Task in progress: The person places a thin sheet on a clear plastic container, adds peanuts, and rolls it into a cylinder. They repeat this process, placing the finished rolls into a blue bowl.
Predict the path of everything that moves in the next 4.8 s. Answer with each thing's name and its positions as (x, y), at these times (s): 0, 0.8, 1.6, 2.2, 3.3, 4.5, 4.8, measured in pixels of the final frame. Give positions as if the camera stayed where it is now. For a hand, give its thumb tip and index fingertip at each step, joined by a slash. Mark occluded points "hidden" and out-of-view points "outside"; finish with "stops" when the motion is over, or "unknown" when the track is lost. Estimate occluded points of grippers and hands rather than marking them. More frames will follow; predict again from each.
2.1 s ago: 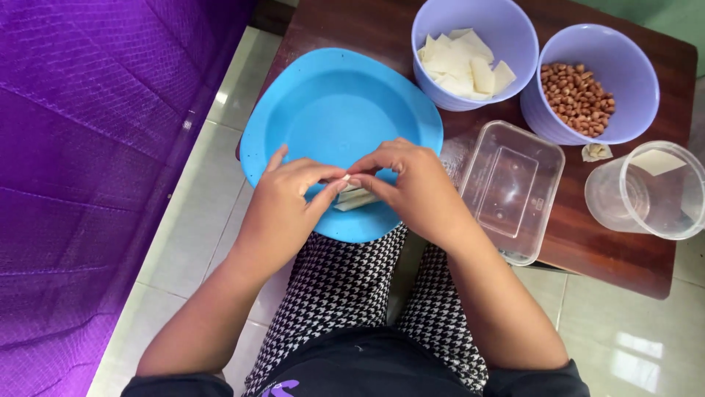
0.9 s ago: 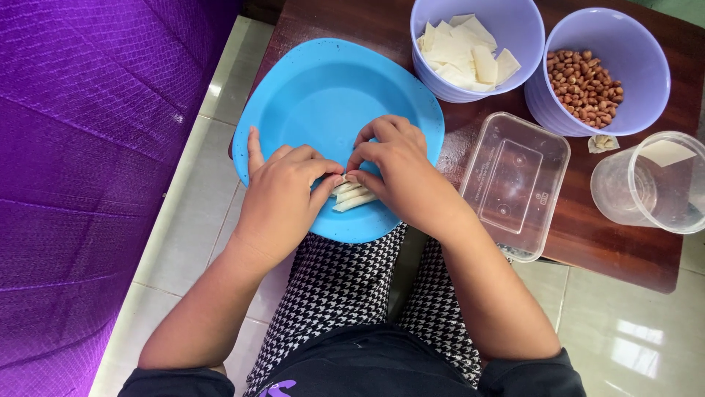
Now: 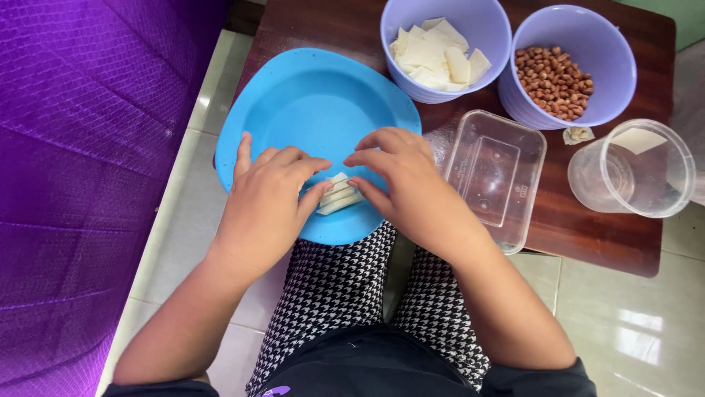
thin white square wrapper sheet: hidden (441, 51) (497, 104) (510, 194) (506, 199) (527, 220) (510, 195)
left hand: (327, 183)/(327, 169) (392, 51)/(400, 61) (480, 101)/(493, 75) (477, 199)/(503, 196) (499, 211)/(498, 180) (506, 208)/(524, 201) (496, 203)/(505, 162)
right hand: (355, 184)/(348, 173) (438, 80)/(440, 49) (498, 100)/(498, 96) (514, 214)/(515, 197) (509, 201)/(522, 197) (526, 213)/(532, 204) (516, 208)/(530, 180)

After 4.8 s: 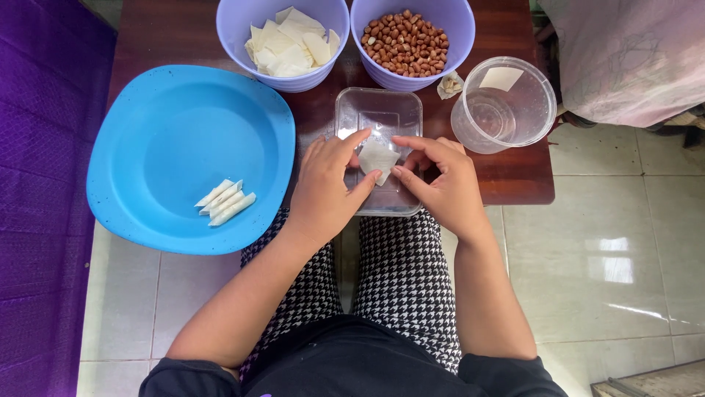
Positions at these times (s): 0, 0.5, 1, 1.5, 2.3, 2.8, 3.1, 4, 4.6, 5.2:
thin white square wrapper sheet: (378, 161) (377, 160) (403, 160) (384, 152) (384, 152) (384, 152) (384, 152) (374, 150) (374, 153) (379, 155)
pinch of peanuts: hidden hidden hidden hidden hidden outside (420, 41) (376, 169) (376, 174) (374, 178)
left hand: (378, 172)/(370, 131) (376, 174)/(378, 161) (396, 174)/(398, 156) (378, 21)/(383, 31) (385, 13)/(396, 24) unknown
right hand: (392, 172)/(394, 142) (390, 171)/(391, 158) (411, 157)/(410, 147) (426, 31)/(420, 22) (433, 19)/(430, 25) outside (417, 132)/(412, 121) (376, 174)/(375, 164) (381, 176)/(377, 160) (370, 191)/(378, 178)

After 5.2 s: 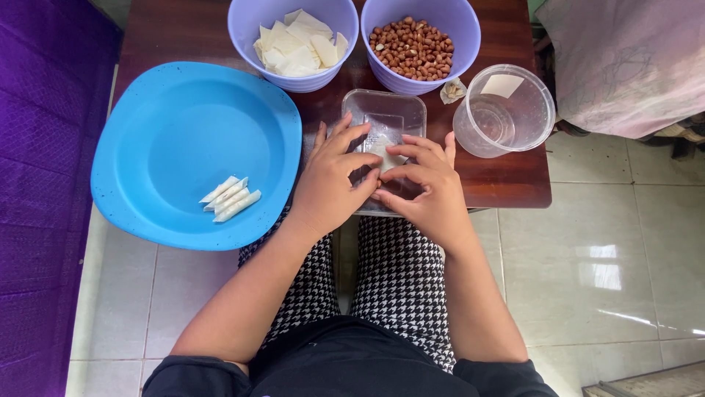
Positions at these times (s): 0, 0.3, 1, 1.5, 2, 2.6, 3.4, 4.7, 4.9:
right hand: (374, 194)/(383, 181) (379, 185)/(386, 179) (386, 179)/(386, 172) (382, 188)/(382, 171) (384, 181)/(383, 166) (384, 176)/(380, 169) (382, 176)/(379, 171) stops

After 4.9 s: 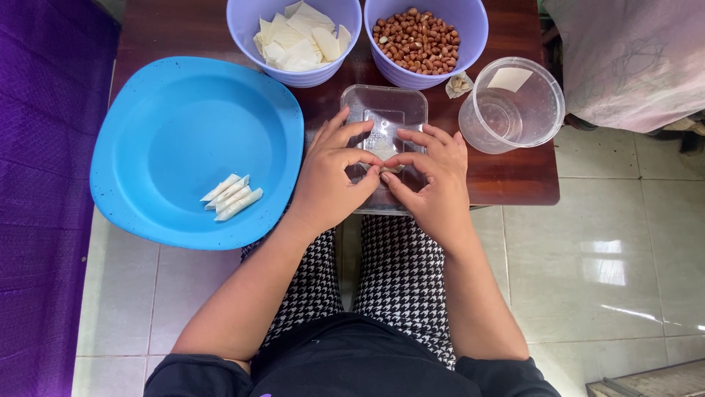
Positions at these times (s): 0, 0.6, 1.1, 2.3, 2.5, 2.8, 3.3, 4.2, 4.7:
left hand: (376, 170)/(381, 168) (373, 167)/(382, 157) (375, 170)/(381, 160) (378, 178)/(376, 161) (376, 177)/(375, 161) (377, 174)/(372, 165) (379, 173)/(372, 166) (375, 165)/(371, 161) (377, 169)/(373, 155)

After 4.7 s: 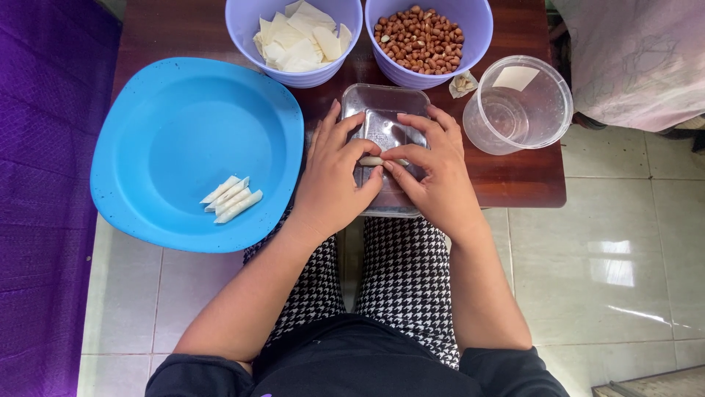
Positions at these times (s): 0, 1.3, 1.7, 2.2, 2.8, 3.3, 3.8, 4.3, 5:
left hand: (379, 170)/(375, 156) (377, 164)/(372, 157) (379, 167)/(374, 158) (384, 166)/(386, 161) stops
right hand: (386, 163)/(384, 158) (384, 161)/(386, 153) (386, 164)/(389, 156) (388, 166)/(386, 154) (492, 112)/(499, 152) (447, 153)/(419, 135) (411, 161)/(384, 151) (404, 165)/(382, 151) (406, 166)/(387, 152)

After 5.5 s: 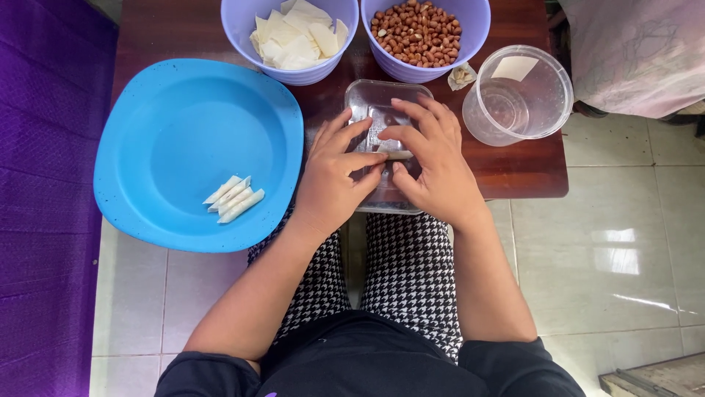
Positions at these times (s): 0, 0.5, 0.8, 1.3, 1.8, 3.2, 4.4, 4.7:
left hand: (381, 165)/(387, 159) (381, 165)/(387, 159) (381, 165)/(387, 159) (380, 164)/(385, 156) (378, 155)/(376, 148) (383, 157)/(380, 144) (389, 158)/(383, 151) (389, 162)/(383, 155)
right hand: (394, 170)/(381, 139) (388, 177)/(381, 147) (389, 176)/(385, 141) (388, 163)/(388, 150) (386, 155)/(388, 148) (387, 154)/(385, 146) (389, 162)/(385, 148) (388, 162)/(384, 153)

